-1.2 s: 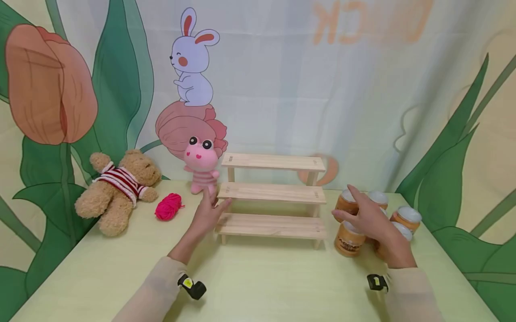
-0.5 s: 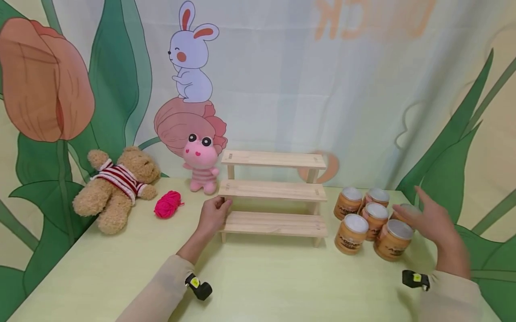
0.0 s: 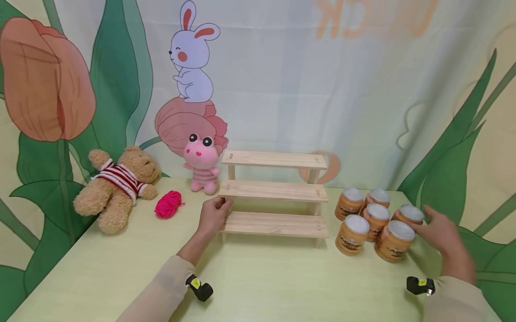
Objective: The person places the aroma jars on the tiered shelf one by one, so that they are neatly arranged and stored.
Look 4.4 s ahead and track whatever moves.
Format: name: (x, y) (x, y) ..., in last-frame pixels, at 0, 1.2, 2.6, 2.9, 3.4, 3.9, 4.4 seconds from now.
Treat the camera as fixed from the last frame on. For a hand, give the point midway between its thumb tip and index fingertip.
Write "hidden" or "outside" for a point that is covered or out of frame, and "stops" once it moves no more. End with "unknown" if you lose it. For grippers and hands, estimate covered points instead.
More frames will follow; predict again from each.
orange aroma jar with white lid: (407, 220) (390, 191) (268, 152) (261, 148) (255, 143) stops
right hand: (404, 209) (378, 183) (264, 146) (256, 143) (253, 136) (283, 143) (348, 178)

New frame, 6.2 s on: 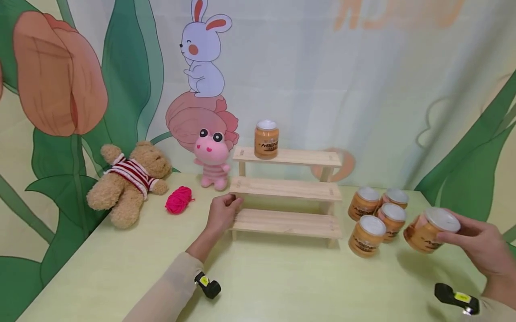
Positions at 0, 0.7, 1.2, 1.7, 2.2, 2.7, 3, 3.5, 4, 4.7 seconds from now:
orange aroma jar with white lid: (431, 230) (368, 196) (325, 154) (312, 146) (310, 142) stops
right hand: (423, 218) (360, 181) (318, 144) (307, 136) (308, 133) (308, 133) (316, 136) (350, 154) (389, 179) (392, 206)

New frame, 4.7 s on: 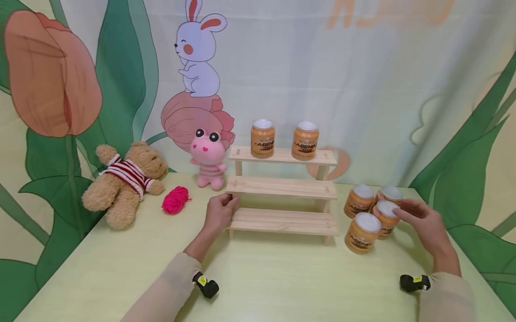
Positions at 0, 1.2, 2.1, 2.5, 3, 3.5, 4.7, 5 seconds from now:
orange aroma jar with white lid: (385, 218) (405, 206) (332, 186) (296, 178) (276, 174) (267, 173) (262, 171) (262, 171)
left hand: (240, 196) (240, 196) (241, 194) (239, 191) (236, 182) stops
right hand: (386, 203) (399, 196) (329, 173) (293, 168) (273, 164) (265, 162) (303, 174) (337, 185)

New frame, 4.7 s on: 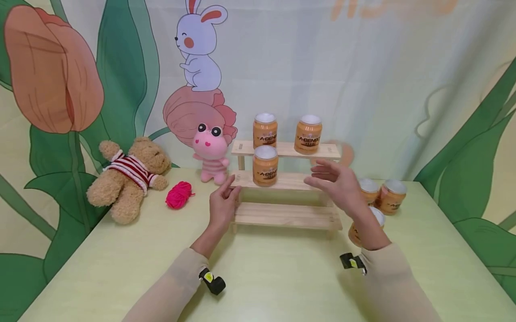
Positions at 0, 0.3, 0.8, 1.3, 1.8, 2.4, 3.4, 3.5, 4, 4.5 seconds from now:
orange aroma jar with white lid: (364, 228) (364, 228) (367, 227) (365, 226) (359, 194) (320, 175) (307, 168) stops
right hand: (306, 169) (341, 180) (361, 209) (358, 215) (352, 185) (314, 167) (303, 158) (301, 158) (305, 158) (340, 167)

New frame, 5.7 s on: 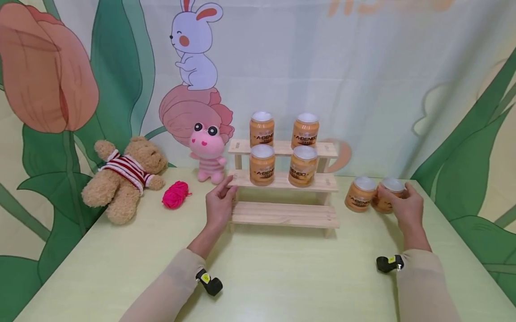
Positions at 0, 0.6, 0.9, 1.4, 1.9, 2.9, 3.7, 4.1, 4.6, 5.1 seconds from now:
orange aroma jar with white lid: (388, 196) (389, 195) (389, 196) (401, 185) (391, 175) (299, 199) (275, 202) (267, 201) stops
right hand: (383, 182) (376, 181) (376, 182) (392, 173) (382, 163) (295, 189) (275, 193) (272, 195) (279, 190) (321, 169)

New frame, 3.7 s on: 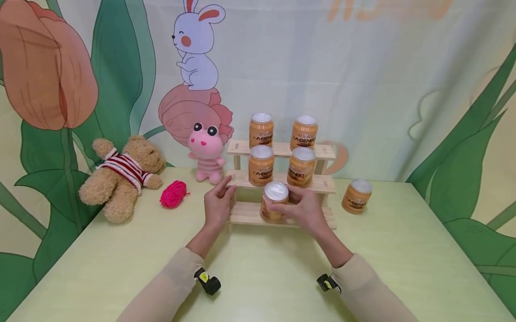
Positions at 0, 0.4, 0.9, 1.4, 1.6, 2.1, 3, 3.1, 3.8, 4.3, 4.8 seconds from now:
orange aroma jar with white lid: (274, 202) (265, 201) stops
orange aroma jar with white lid: (356, 197) (356, 197) (356, 197) (356, 197) (356, 197) (356, 197) (357, 196) (356, 198) (355, 192) (328, 197) (304, 204)
right hand: (274, 193) (270, 195) (278, 190) (320, 170) (336, 167) (355, 172) (349, 184) (349, 183) (348, 180) (323, 189) (302, 196)

